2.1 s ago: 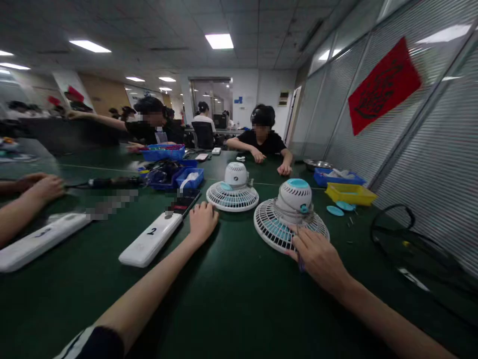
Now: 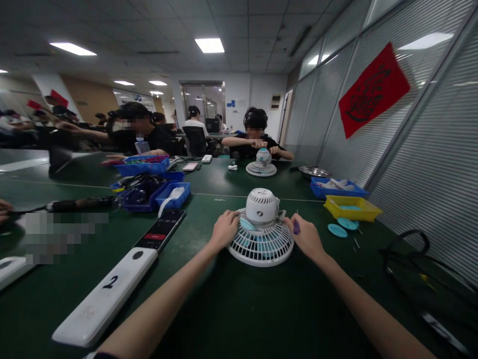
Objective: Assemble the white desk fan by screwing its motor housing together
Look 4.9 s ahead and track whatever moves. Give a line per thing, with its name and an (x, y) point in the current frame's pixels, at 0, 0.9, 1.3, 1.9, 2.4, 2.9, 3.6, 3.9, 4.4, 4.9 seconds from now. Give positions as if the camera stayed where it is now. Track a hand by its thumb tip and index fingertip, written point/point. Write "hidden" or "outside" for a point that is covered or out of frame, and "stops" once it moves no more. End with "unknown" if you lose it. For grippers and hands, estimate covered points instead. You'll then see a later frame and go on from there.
white desk fan: (261, 229) (277, 281) (277, 279) (277, 279) (278, 279) (277, 279) (275, 277) (275, 277) (277, 274) (279, 281)
purple-handled screwdriver: (296, 225) (317, 244) (299, 223) (296, 219) (299, 218) (309, 215) (310, 222) (311, 223) (312, 227) (318, 238)
small white plastic bracket: hidden hidden hidden hidden (271, 210) (266, 211) (250, 183) stops
left hand: (235, 217)/(240, 215) (237, 248)/(241, 248) (249, 224)/(255, 232) (274, 212)/(268, 226) (274, 214)/(271, 219) (270, 219)/(270, 220) (252, 196)/(250, 190) (254, 212)/(258, 209) (249, 217)/(259, 218) (284, 242)/(269, 217)
right hand: (285, 218)/(291, 229) (302, 235)/(308, 248) (284, 218)/(286, 227) (277, 217)/(276, 223) (279, 218)/(278, 220) (293, 214)/(294, 216) (296, 218)/(292, 217) (297, 219)/(292, 219) (299, 224)/(294, 230) (307, 236)/(306, 246)

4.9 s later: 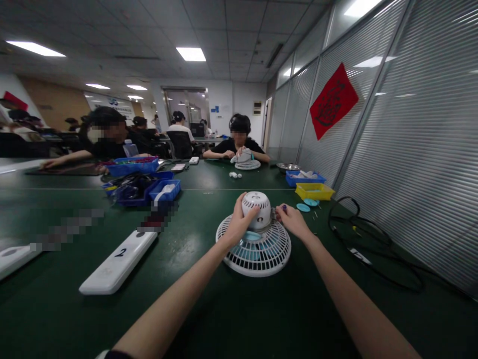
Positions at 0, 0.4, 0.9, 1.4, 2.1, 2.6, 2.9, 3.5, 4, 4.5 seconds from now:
white desk fan: (255, 235) (258, 245) (264, 257) stops
purple-handled screwdriver: (284, 208) (292, 208) (302, 176) (292, 180) (276, 178) (272, 178) (271, 177) stops
left hand: (256, 207)/(247, 194) (259, 215)/(251, 200) (264, 225)/(251, 208) (262, 234)/(248, 211) (261, 236)/(247, 210) (259, 234)/(248, 209) (258, 234)/(248, 210) stops
right hand: (277, 208)/(276, 215) (282, 209)/(282, 217) (292, 167)/(282, 180) (275, 184)/(274, 189) (264, 188)/(266, 195) (262, 188)/(263, 196) (260, 187)/(264, 193) (263, 187)/(261, 192) stops

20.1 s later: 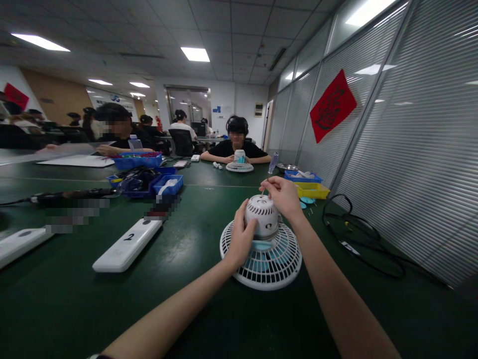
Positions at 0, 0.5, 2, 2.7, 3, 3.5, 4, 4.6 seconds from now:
light blue round cap: (262, 245) (262, 245) (262, 245) (261, 240) (261, 238) stops
left hand: (254, 219)/(250, 201) (254, 219)/(251, 201) (258, 221)/(249, 199) (275, 238)/(247, 197) (276, 237)/(248, 197) (274, 236)/(248, 197) (277, 243)/(246, 197) (273, 244)/(247, 196)

